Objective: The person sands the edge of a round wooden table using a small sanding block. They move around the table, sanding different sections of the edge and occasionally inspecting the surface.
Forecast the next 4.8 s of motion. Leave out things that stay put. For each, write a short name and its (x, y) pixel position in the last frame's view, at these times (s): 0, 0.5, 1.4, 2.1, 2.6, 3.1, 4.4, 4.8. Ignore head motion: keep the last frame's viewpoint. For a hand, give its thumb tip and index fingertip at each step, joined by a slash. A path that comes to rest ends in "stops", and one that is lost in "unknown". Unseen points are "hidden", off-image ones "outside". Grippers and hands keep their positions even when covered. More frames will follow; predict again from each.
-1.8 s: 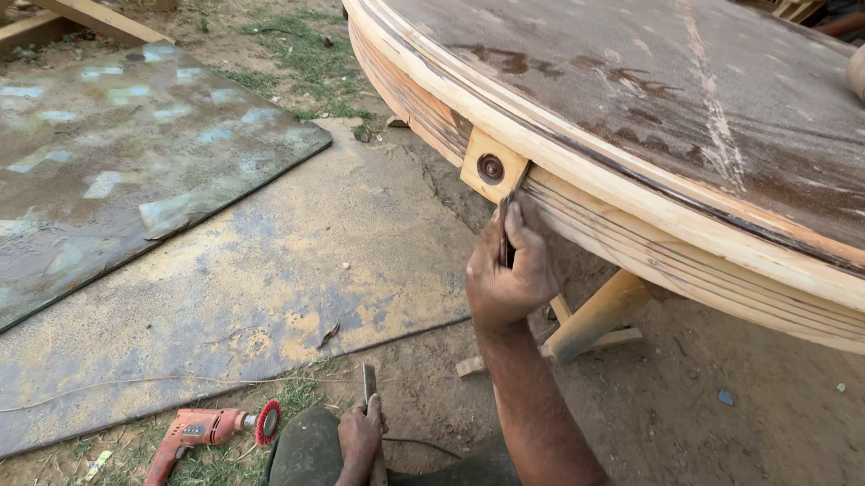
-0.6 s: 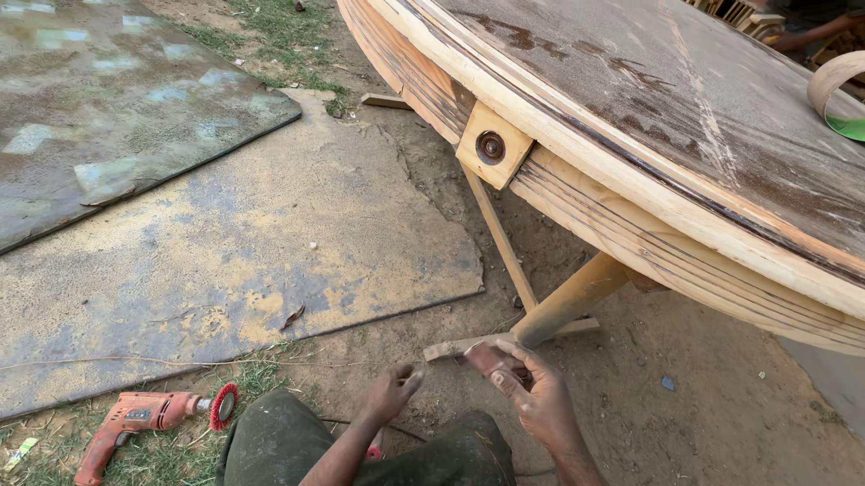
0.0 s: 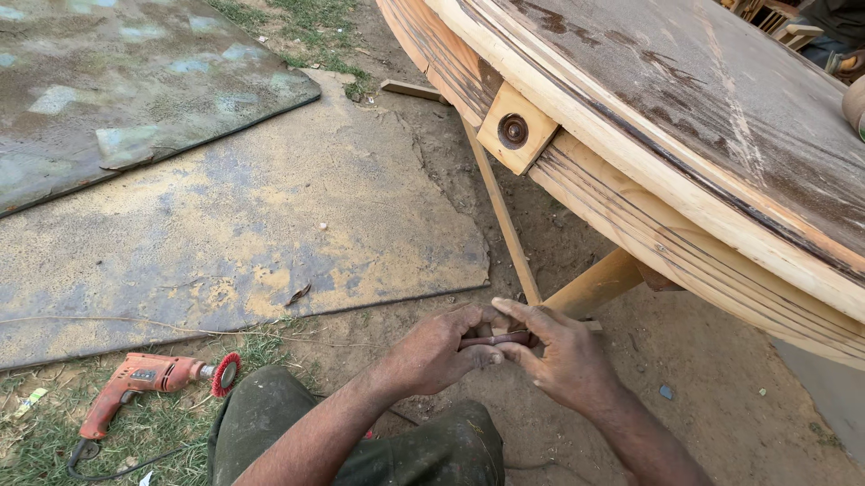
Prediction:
folded piece of sandpaper: (492, 340) (561, 174) (560, 172) (567, 170) (581, 189) (599, 204) (558, 168) (567, 153)
left hand: (494, 353)/(488, 342) (550, 205)/(562, 177) (559, 206)/(578, 184) (546, 221)/(561, 193) (572, 230)/(591, 206) (587, 237)/(611, 215) (543, 205)/(570, 178) (558, 190)/(570, 163)
right hand: (508, 351)/(500, 297) (703, 30)/outside (632, 19)/(634, 22) (631, 19)/(626, 32) (627, 27)/(614, 32) (626, 33)/(609, 39) (631, 25)/(607, 30) (632, 34)/(605, 36)

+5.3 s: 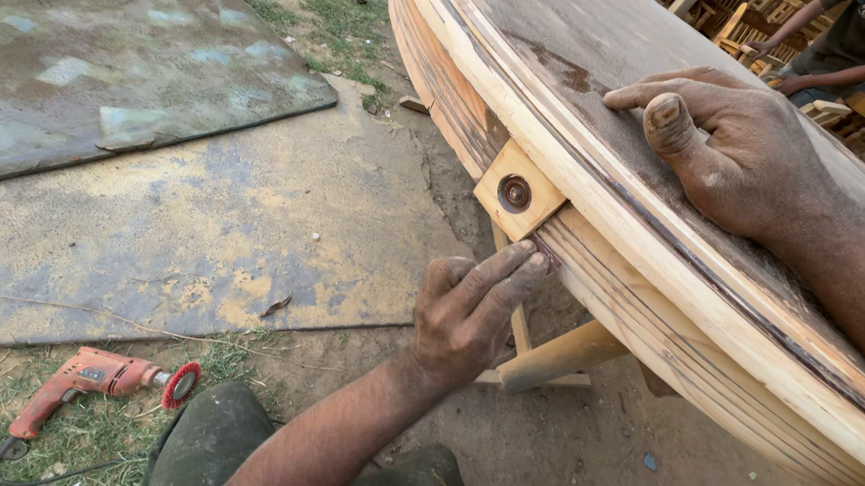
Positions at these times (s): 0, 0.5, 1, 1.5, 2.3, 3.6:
folded piece of sandpaper: (543, 254) (734, 383) (703, 357) (552, 254) (608, 339) (608, 299)
left hand: (521, 284)/(544, 264) (685, 387)/(741, 382) (648, 352)/(696, 347) (573, 309)/(588, 281) (591, 352)/(606, 336) (554, 305)/(582, 286)
right hand: (652, 120)/(631, 107) (646, 116)/(621, 98) (645, 123)/(622, 104) (639, 137)/(620, 105) (625, 164)/(608, 120) (611, 166)/(603, 120)

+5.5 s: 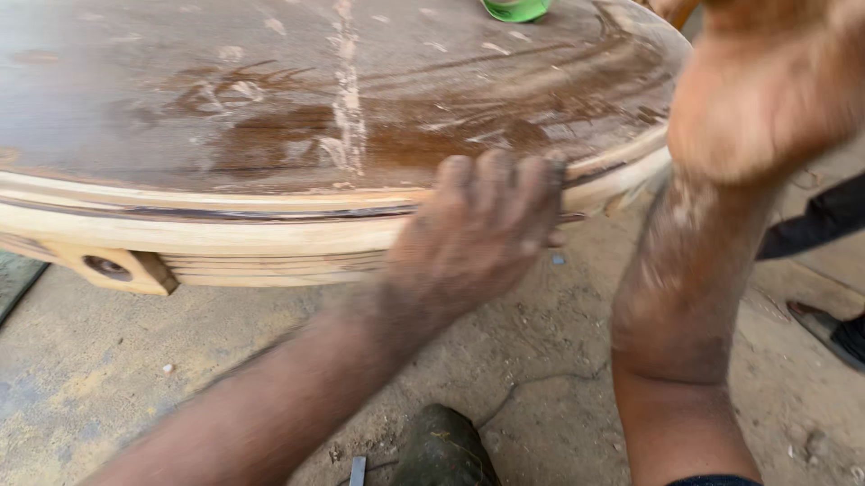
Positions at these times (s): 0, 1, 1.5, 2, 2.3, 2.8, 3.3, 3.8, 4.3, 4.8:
folded piece of sandpaper: (568, 220) (613, 252) (622, 222) (625, 221) (621, 228) (631, 222) (630, 218) (626, 229) (635, 217) (636, 214)
left hand: (518, 195)/(559, 145) (490, 212)/(477, 159) (431, 201)/(387, 157) (431, 197)/(379, 166) (365, 142)/(330, 125) (332, 147)/(313, 116) (340, 142)/(309, 108) stops
right hand: outside (612, 258)/(606, 243) (611, 206)/(615, 220) (608, 207)/(613, 217) (609, 205)/(613, 219) (619, 208)/(620, 226) (627, 200)/(624, 221) (620, 198)/(618, 218) (624, 197)/(621, 220) (625, 193)/(627, 221)

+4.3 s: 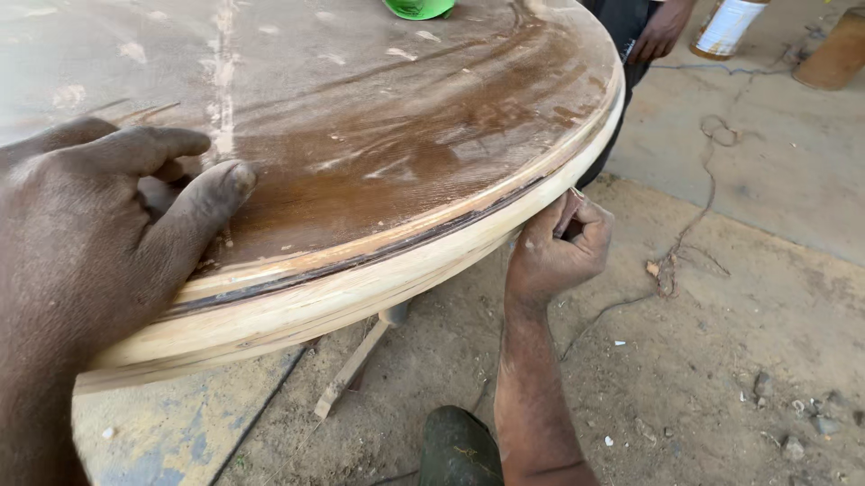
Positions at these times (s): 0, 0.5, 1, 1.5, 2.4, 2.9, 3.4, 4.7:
folded piece of sandpaper: (569, 212) (570, 208) (559, 224) (568, 211) (570, 212) (552, 229) hidden (443, 286)
left hand: (235, 178)/(190, 147) (235, 175)/(184, 142) (221, 168)/(192, 141) (218, 171)/(185, 144) (239, 170)/(198, 188) (225, 166)/(182, 133) (210, 174)/(177, 152) (253, 167)/(187, 129)
right hand: (557, 193)/(557, 217) (557, 189)/(563, 216) (544, 191)/(553, 210) (556, 191)/(560, 214) (555, 201)/(556, 223) (538, 221)/(548, 214) (448, 261)/(467, 235) (439, 281)/(444, 275)

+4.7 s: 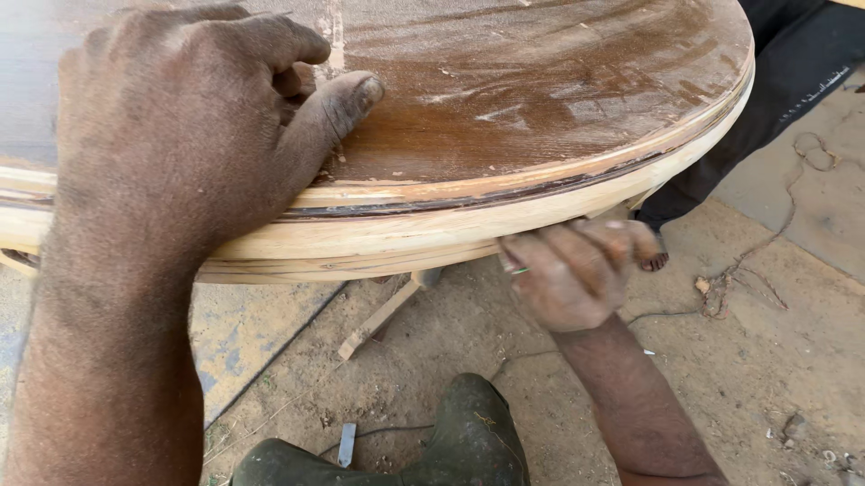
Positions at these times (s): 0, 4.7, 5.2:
right hand: (510, 256)/(516, 250) (260, 207)/(257, 192) (661, 202)/(698, 180)

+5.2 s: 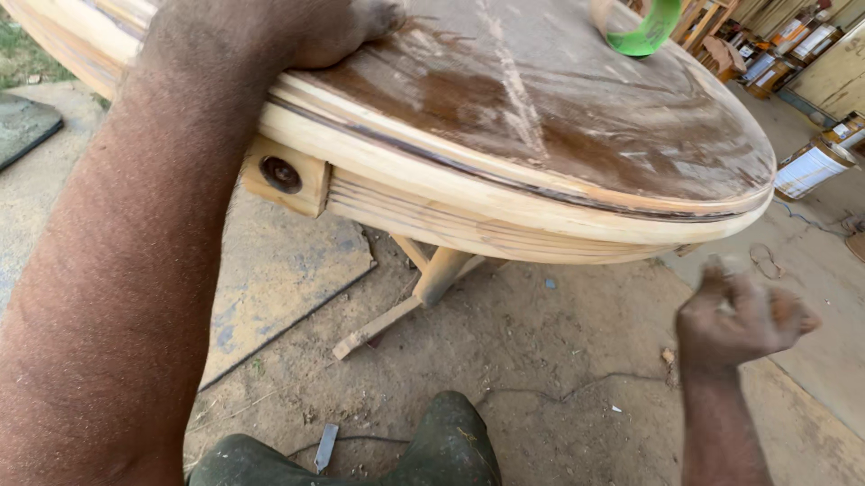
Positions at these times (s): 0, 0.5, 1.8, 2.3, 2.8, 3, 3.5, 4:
folded piece of sandpaper: hidden hidden (533, 259) (564, 311) (588, 349) (700, 295) (671, 91) (673, 114)
right hand: (689, 269)/(720, 257) (691, 130)/(621, 234) (528, 255)/(535, 238) (653, 264)/(665, 263) (584, 341)/(598, 342) (688, 292)/(685, 314) (675, 107)/(678, 91) (658, 138)/(662, 113)

